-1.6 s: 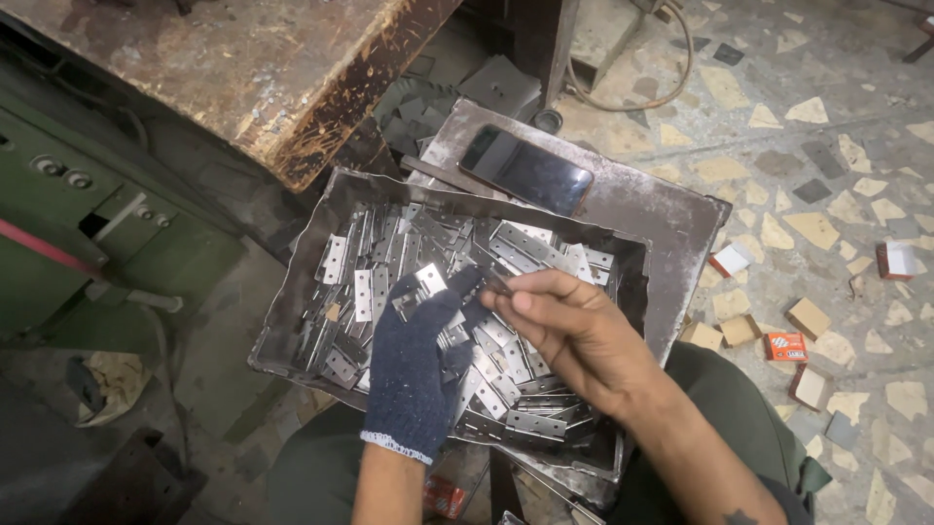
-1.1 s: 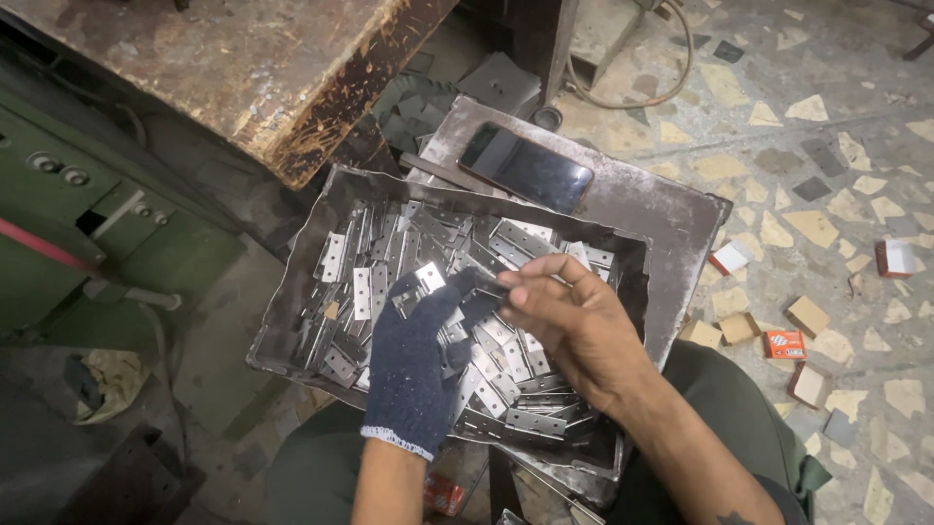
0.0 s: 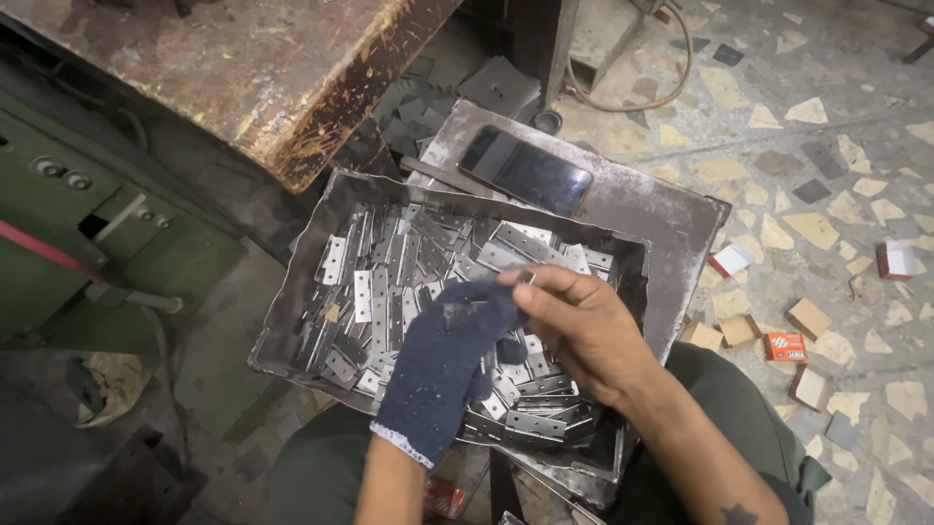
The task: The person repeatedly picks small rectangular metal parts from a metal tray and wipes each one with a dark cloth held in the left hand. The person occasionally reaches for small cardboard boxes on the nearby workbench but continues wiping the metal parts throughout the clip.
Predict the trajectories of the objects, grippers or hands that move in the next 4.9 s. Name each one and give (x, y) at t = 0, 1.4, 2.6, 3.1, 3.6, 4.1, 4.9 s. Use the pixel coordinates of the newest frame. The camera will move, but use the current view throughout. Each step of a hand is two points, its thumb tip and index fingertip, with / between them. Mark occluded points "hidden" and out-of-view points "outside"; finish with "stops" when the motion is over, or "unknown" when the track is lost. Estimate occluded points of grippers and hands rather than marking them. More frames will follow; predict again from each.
bunch of metal hinges: (461, 312) (345, 289) (408, 306) (425, 300) (432, 306) stops
left hand: (505, 302)/(509, 292) (388, 274)/(382, 258) (447, 302)/(457, 290) (449, 317)/(459, 297) (469, 309)/(480, 303) (487, 312)/(481, 303) (484, 314)/(479, 296)
right hand: (524, 294)/(505, 281) (460, 347)/(437, 280) (476, 290)/(463, 276) (499, 283)/(491, 280) (500, 282)/(493, 262) (491, 297)/(492, 261) (495, 296)/(487, 265)

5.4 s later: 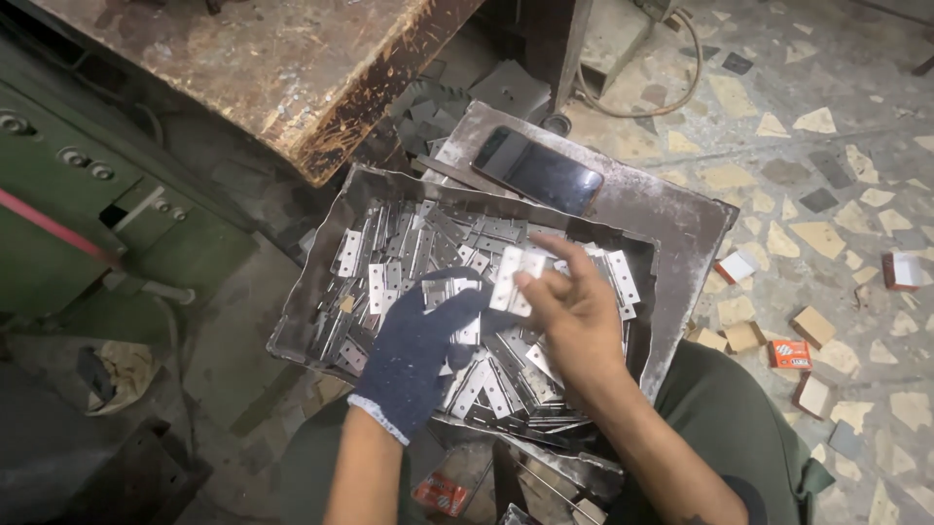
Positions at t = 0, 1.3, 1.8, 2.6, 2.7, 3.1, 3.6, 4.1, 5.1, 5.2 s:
metal hinge: hidden hidden hidden (493, 280) (494, 277) (506, 292) (534, 275) hidden hidden hidden
metal hinge: hidden hidden hidden hidden hidden hidden hidden (487, 303) (504, 278) (504, 279)
left hand: (473, 300)/(478, 282) (500, 307)/(497, 294) (462, 317)/(459, 289) (484, 301)/(495, 292) (492, 305)/(500, 290) (486, 299)/(496, 298) (459, 320)/(474, 289) (459, 300)/(461, 266) (493, 304)/(504, 296) (496, 303)/(507, 293)
right hand: (521, 278)/(526, 242) (504, 292)/(494, 278) (548, 265)/(527, 261) (508, 294)/(498, 278) (507, 293)/(500, 277) (523, 278)/(508, 275) (535, 279)/(528, 254) (504, 301)/(498, 288) (509, 291)/(510, 287) (508, 291)/(509, 286)

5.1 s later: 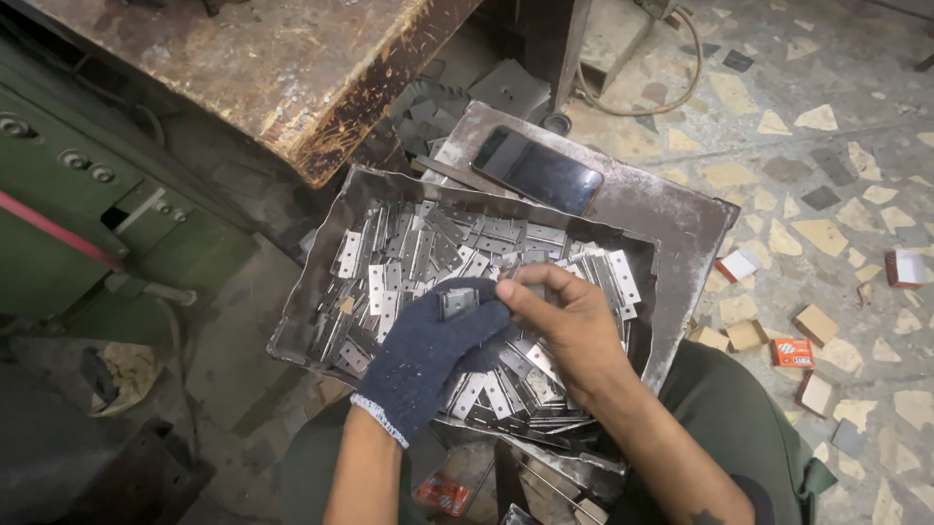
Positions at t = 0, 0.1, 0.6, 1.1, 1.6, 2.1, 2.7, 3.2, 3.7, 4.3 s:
bunch of metal hinges: (460, 302) (460, 303) (453, 293) (449, 290) (438, 290) (447, 298) (455, 295) (445, 286) (455, 288) (456, 293)
metal hinge: (505, 279) (505, 279) (539, 274) hidden hidden hidden hidden hidden hidden hidden
metal hinge: hidden hidden hidden (497, 281) (490, 289) (497, 286) (503, 296) (533, 276) hidden hidden
left hand: (493, 304)/(505, 296) (496, 303)/(508, 293) (473, 327)/(493, 301) (473, 296)/(484, 272) (469, 295)/(473, 282) (476, 306)/(487, 294) (479, 304)/(492, 300) (453, 303)/(476, 278) (490, 322)/(499, 296) (467, 304)/(485, 293)
right hand: (510, 291)/(510, 288) (509, 291)/(510, 286) (547, 266)/(540, 257) (515, 289)/(509, 270) (504, 295)/(501, 280) (509, 288)/(499, 284) (516, 284)/(503, 287) (538, 274)/(536, 248) (504, 296)/(499, 283) (537, 268)/(523, 277)

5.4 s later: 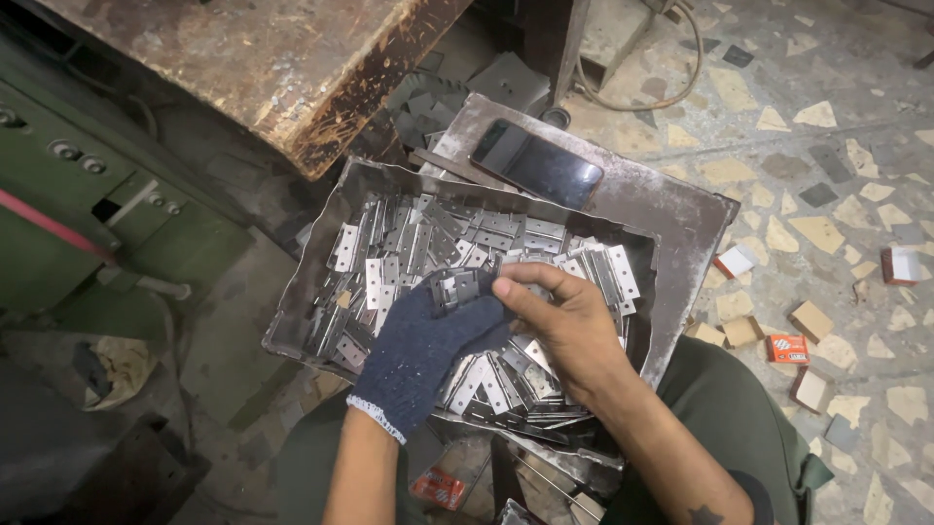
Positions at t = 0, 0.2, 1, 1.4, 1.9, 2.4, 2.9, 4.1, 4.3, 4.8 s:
bunch of metal hinges: (458, 289) (456, 285) (442, 285) (450, 291) (434, 290) (438, 288) (440, 290) (437, 269) (457, 279) (470, 291)
left hand: (492, 304)/(500, 288) (480, 301)/(493, 295) (473, 307)/(483, 288) (489, 301)/(495, 290) (480, 299)/(490, 290) (467, 293)/(482, 294) (480, 295)/(492, 283) (450, 282)/(454, 268) (471, 293)/(482, 288) (488, 305)/(503, 296)
right hand: (505, 290)/(498, 277) (512, 282)/(501, 280) (508, 289)/(501, 280) (500, 293)/(496, 281) (502, 285)/(497, 279) (510, 284)/(504, 281) (505, 285)/(491, 282) (551, 266)/(545, 244) (515, 289)/(503, 279) (509, 293)/(502, 289)

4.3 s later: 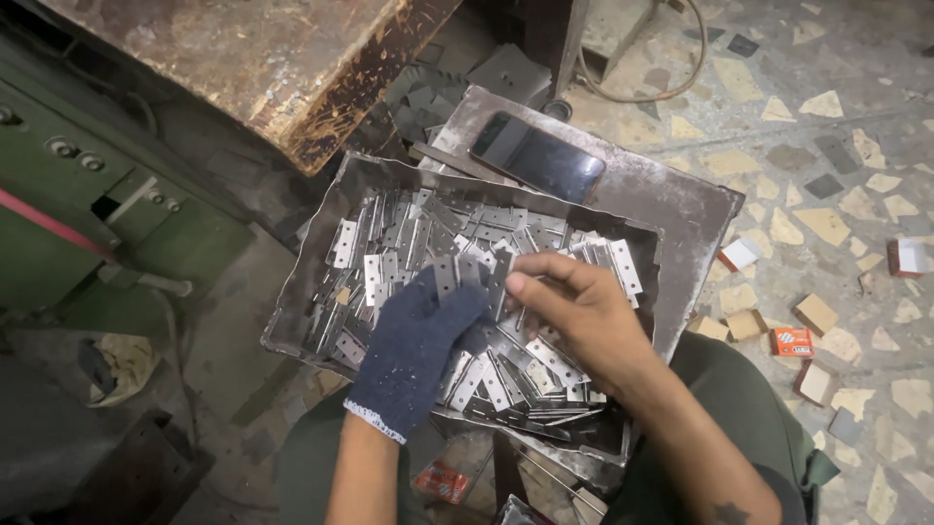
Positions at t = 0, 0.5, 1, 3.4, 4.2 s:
orange cardboard box lid: hidden hidden hidden outside (589, 157)
metal hinge: (499, 283) (506, 294) (539, 264) hidden hidden
left hand: (473, 288)/(484, 283) (490, 301)/(505, 291) (467, 292)/(484, 270) outside (529, 161)/(540, 157)
right hand: (517, 284)/(505, 273) (511, 288)/(504, 284) (545, 263)/(542, 229) (525, 286)/(515, 265) (591, 208)/(592, 184)

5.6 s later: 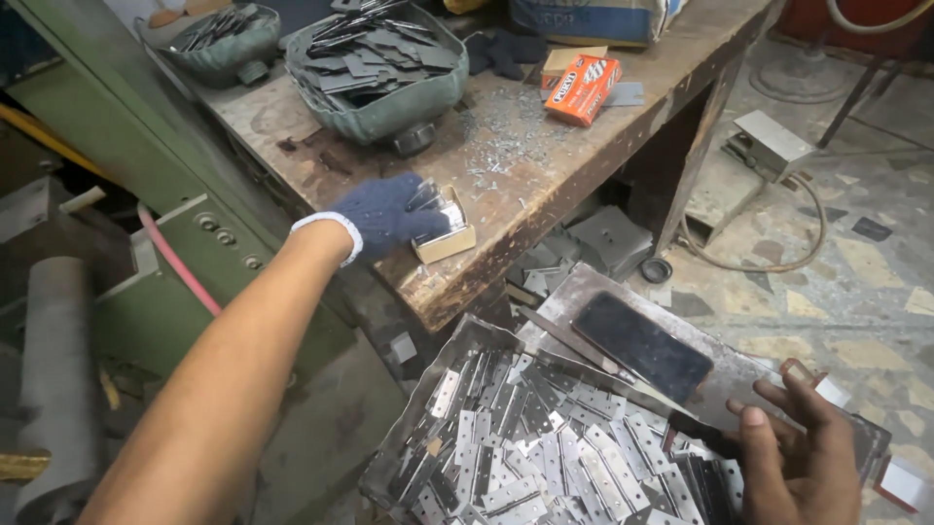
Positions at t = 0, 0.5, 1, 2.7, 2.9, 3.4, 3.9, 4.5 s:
bunch of metal hinges: (426, 200) (411, 190) hidden (503, 347) (569, 456) (568, 469) (574, 473) (575, 474)
left hand: (448, 228)/(433, 216) (435, 218)/(407, 198) (453, 228)/(432, 213) (500, 360)/(535, 367) (573, 490)/(608, 452) (595, 523)/(619, 491) outside/(635, 514) outside/(621, 482)
right hand: (753, 418)/(792, 383) (746, 419)/(780, 385) (749, 416)/(774, 384) (656, 471)/(673, 408) outside/(609, 424) (615, 520)/(614, 434) (634, 485)/(611, 465) (635, 476)/(626, 457)

